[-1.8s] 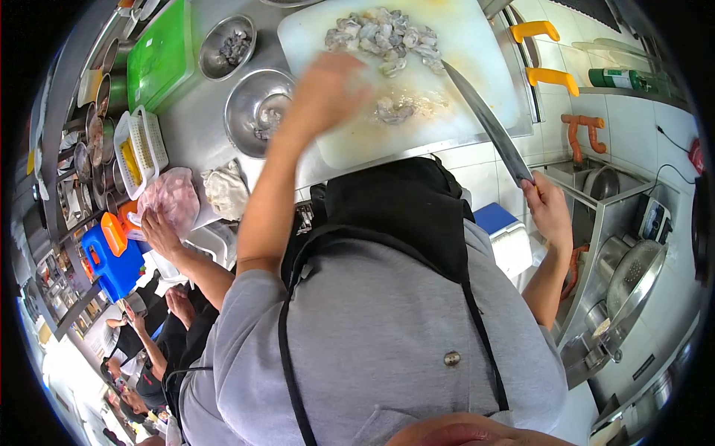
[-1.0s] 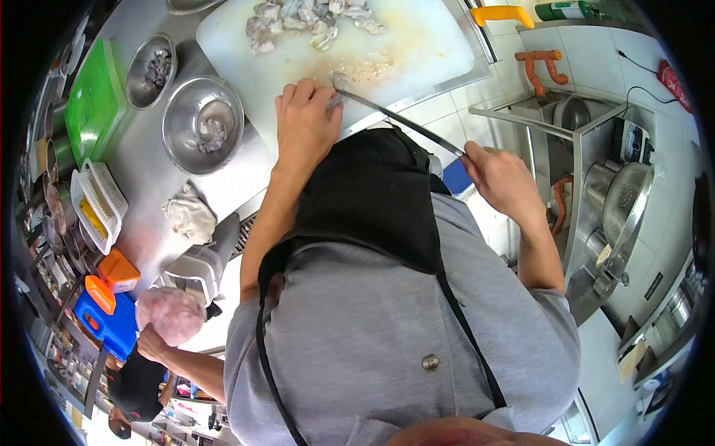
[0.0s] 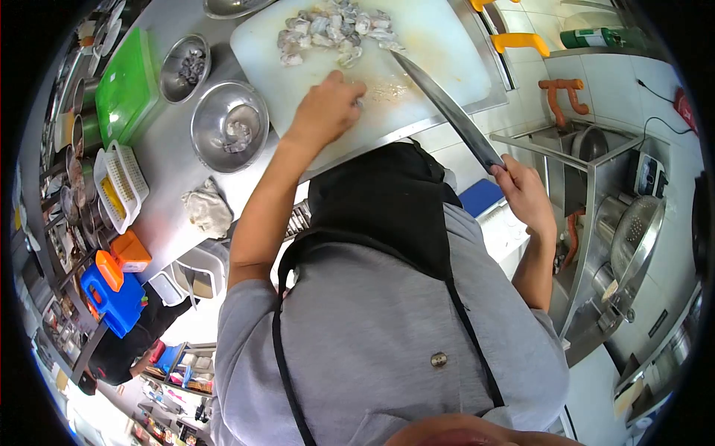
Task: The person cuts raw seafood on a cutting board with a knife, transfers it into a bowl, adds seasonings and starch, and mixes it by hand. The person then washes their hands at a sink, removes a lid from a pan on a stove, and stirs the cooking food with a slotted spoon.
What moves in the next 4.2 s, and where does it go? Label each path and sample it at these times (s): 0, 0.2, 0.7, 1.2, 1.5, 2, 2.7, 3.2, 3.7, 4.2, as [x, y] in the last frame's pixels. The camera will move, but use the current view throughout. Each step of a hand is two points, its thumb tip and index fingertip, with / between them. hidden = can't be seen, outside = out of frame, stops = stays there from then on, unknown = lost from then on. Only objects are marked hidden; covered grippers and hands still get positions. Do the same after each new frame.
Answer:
chef's knife with yellow handle: [465, 126] [463, 127] [447, 116] [454, 116] [452, 117] [446, 141] [441, 128] [479, 112] [469, 103] [415, 137]
raw shrimp piece: [357, 100] [279, 54] hidden hidden hidden hidden hidden hidden hidden hidden
raw shrimp pieces: [237, 135] [237, 135] [239, 120] [219, 109] [366, 101] [377, 103] [355, 107] [355, 107] [355, 107] [336, 112]
left hand: [351, 106]/[357, 92] [286, 62]/[284, 38] [246, 123]/[230, 114] [209, 107]/[211, 84] [354, 108]/[358, 97] [377, 107]/[375, 100] [345, 96]/[344, 89] [384, 91]/[383, 85] [253, 76]/[249, 52] [334, 135]/[326, 123]
right hand: [496, 167]/[505, 176] [492, 167]/[501, 175] [480, 154]/[492, 162] [488, 156]/[498, 165] [486, 157]/[498, 164] [483, 177]/[493, 178] [483, 160]/[492, 165] [494, 146]/[490, 154] [485, 138]/[486, 151] [455, 171]/[466, 173]

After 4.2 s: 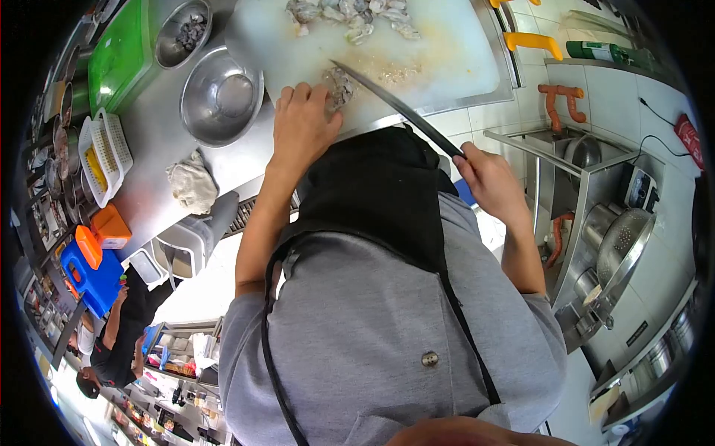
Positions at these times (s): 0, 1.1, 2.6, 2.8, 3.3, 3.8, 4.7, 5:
chef's knife with yellow handle: [418, 122] [445, 129] [451, 20] stops
steel mixing bowl: [221, 96] [221, 96] [221, 96] [222, 100] [254, 137] [520, 231] [614, 282] [490, 148]
left hand: [335, 111]/[328, 97] [318, 101]/[315, 89] [180, 102]/[170, 103] [197, 125]/[195, 134] [209, 156]/[205, 167] [322, 172]/[317, 166] [310, 182]/[295, 176] [254, 152]/[241, 145]
right hand: [459, 159]/[470, 163] [491, 153]/[499, 155] [463, 52]/[467, 40] [458, 51]/[460, 35] [291, 197]/[286, 173] [499, 255]/[506, 258] [591, 305]/[596, 305] [501, 208]/[520, 192]

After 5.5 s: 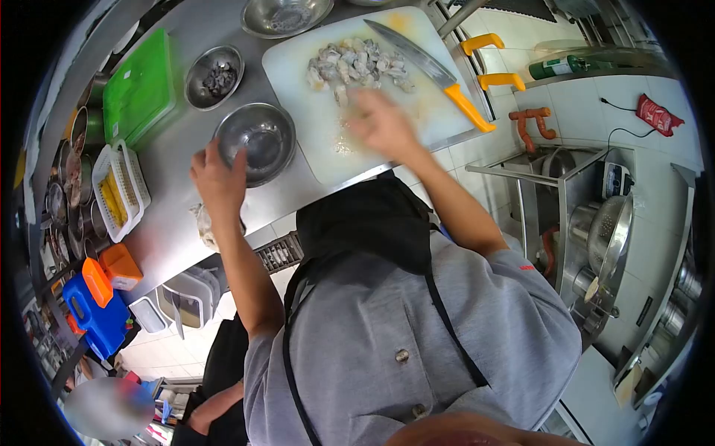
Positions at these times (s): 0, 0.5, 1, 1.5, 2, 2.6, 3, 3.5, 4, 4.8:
chef's knife with yellow handle: [439, 74] [439, 74] [439, 74] [439, 74] [439, 74] [439, 74] [439, 74] [439, 74] [439, 74] [423, 71]
steel mixing bowl: [254, 144] [236, 150] stops
pile of cut raw shrimp: [355, 66] [346, 62] [345, 50] [230, 147] [237, 155] stops
off-white wiping cloth: [207, 225] [207, 225] [207, 225] [207, 225] [207, 225] [207, 225] [207, 225] [248, 218] [339, 104] [374, 139]
left hand: [245, 147]/[222, 131] [348, 93]/[322, 43] [342, 73]/[320, 43] [243, 166]/[211, 130] [340, 92]/[350, 54] [335, 86]/[326, 65] [226, 177]/[197, 153] [241, 231]/[233, 208] [353, 114]/[352, 92] [356, 138]/[362, 122]
right hand: [349, 127]/[353, 96] [357, 79]/[352, 33] [339, 63]/[316, 36] [242, 157]/[220, 132] [383, 72]/[365, 52] [332, 80]/[327, 66] [248, 130]/[239, 111] [421, 95]/[417, 88] [464, 105]/[477, 100] [383, 140]/[375, 126]

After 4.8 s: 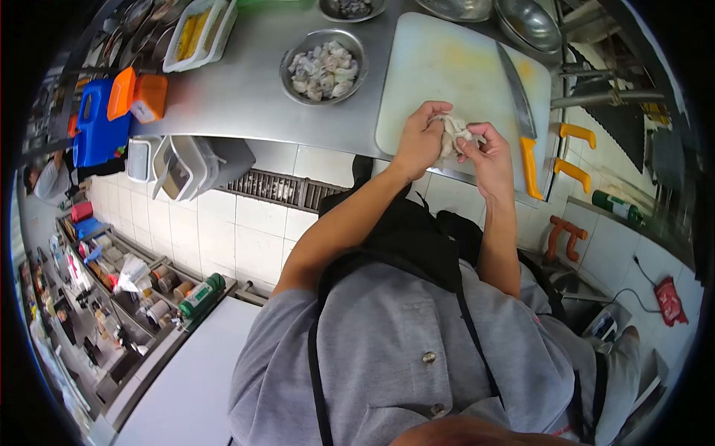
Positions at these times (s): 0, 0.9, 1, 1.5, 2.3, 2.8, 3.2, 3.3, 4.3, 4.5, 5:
steel mixing bowl: [323, 67] [322, 63] [310, 55] [286, 46] [287, 52] [262, 66] [178, 172] [168, 190] [125, 265] [121, 278] [104, 268]
pile of cut raw shrimp: [323, 70] [320, 68] [309, 64] [288, 50] [292, 52] [268, 67] [182, 170] [171, 188] [127, 264] [123, 277] [106, 267]
off-white wiping cloth: [452, 136] [249, 111] [249, 111] [266, 98] [481, 117] [349, 95] [331, 93] [331, 93] hidden hidden hidden
grey trash bin swing lid: [163, 172] [163, 172] [163, 172] [163, 172] [163, 172] [163, 172] [163, 172] [163, 172] [122, 212] [108, 223] hidden
left hand: [439, 123]/[452, 115] [213, 152]/[212, 145] [218, 138]/[216, 129] [247, 58]/[247, 60] [249, 66]/[252, 64] [235, 88]/[237, 91] [172, 197]/[173, 191] [165, 214]/[165, 208] [129, 278]/[130, 278] [124, 287]/[125, 285] [107, 276]/[107, 274]
right hand: [459, 142]/[459, 127] [345, 82]/[351, 83] [333, 73]/[335, 75] [261, 124]/[255, 118] [481, 122]/[483, 102] [364, 94]/[363, 61] [242, 107]/[236, 97] [193, 125]/[187, 119] [116, 204]/[119, 204] [103, 217]/[106, 218] [121, 196]/[125, 194]

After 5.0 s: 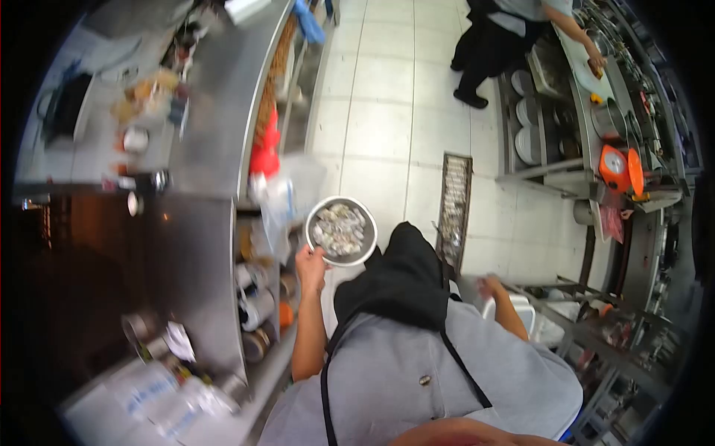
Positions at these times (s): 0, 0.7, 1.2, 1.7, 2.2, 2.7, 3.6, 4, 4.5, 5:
steel mixing bowl: [341, 231] [336, 0] outside outside outside outside outside outside [603, 10] [610, 17]
pile of cut raw shrimp: [340, 230] outside outside outside outside outside outside outside [595, 4] [611, 18]
left hand: [322, 250]/[325, 244] [320, 6]/[322, 4] outside outside outside outside outside outside [595, 1]/[597, 3] [609, 13]/[611, 16]
right hand: [479, 290]/[475, 285] outside [430, 3]/[429, 6] outside outside outside outside unknown

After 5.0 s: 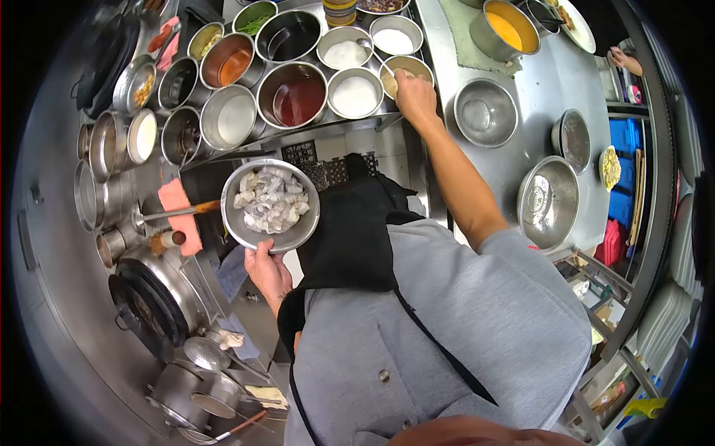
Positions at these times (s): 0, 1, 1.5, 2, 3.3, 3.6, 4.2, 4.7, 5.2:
steel mixing bowl: [270, 205] [266, 151] [277, 151] [273, 162] [279, 174] [282, 169] [312, 151] [306, 152] [312, 139]
pile of cut raw shrimp: [270, 200] [266, 147] [277, 147] [274, 158] [279, 171] [282, 165] [312, 146] [307, 149] [313, 137]
metal seasoning spoon: [380, 59] [361, 95] [377, 82] [375, 83] [371, 97] [382, 91] [418, 89] [409, 95] [426, 96]
left hand: [268, 240]/[260, 229] [248, 183]/[247, 176] [259, 182]/[257, 173] [257, 195]/[255, 186] [265, 206]/[262, 197] [268, 199]/[264, 191] [288, 179]/[289, 171] [283, 178]/[284, 172] [288, 166]/[289, 159]
right hand: [402, 86]/[401, 80] [384, 92]/[379, 96] [409, 80]/[405, 83] [386, 90]/[387, 91] [401, 98]/[394, 99] [414, 95]/[409, 96] [425, 90]/[424, 91] [426, 99]/[417, 104] [453, 110]/[445, 111]

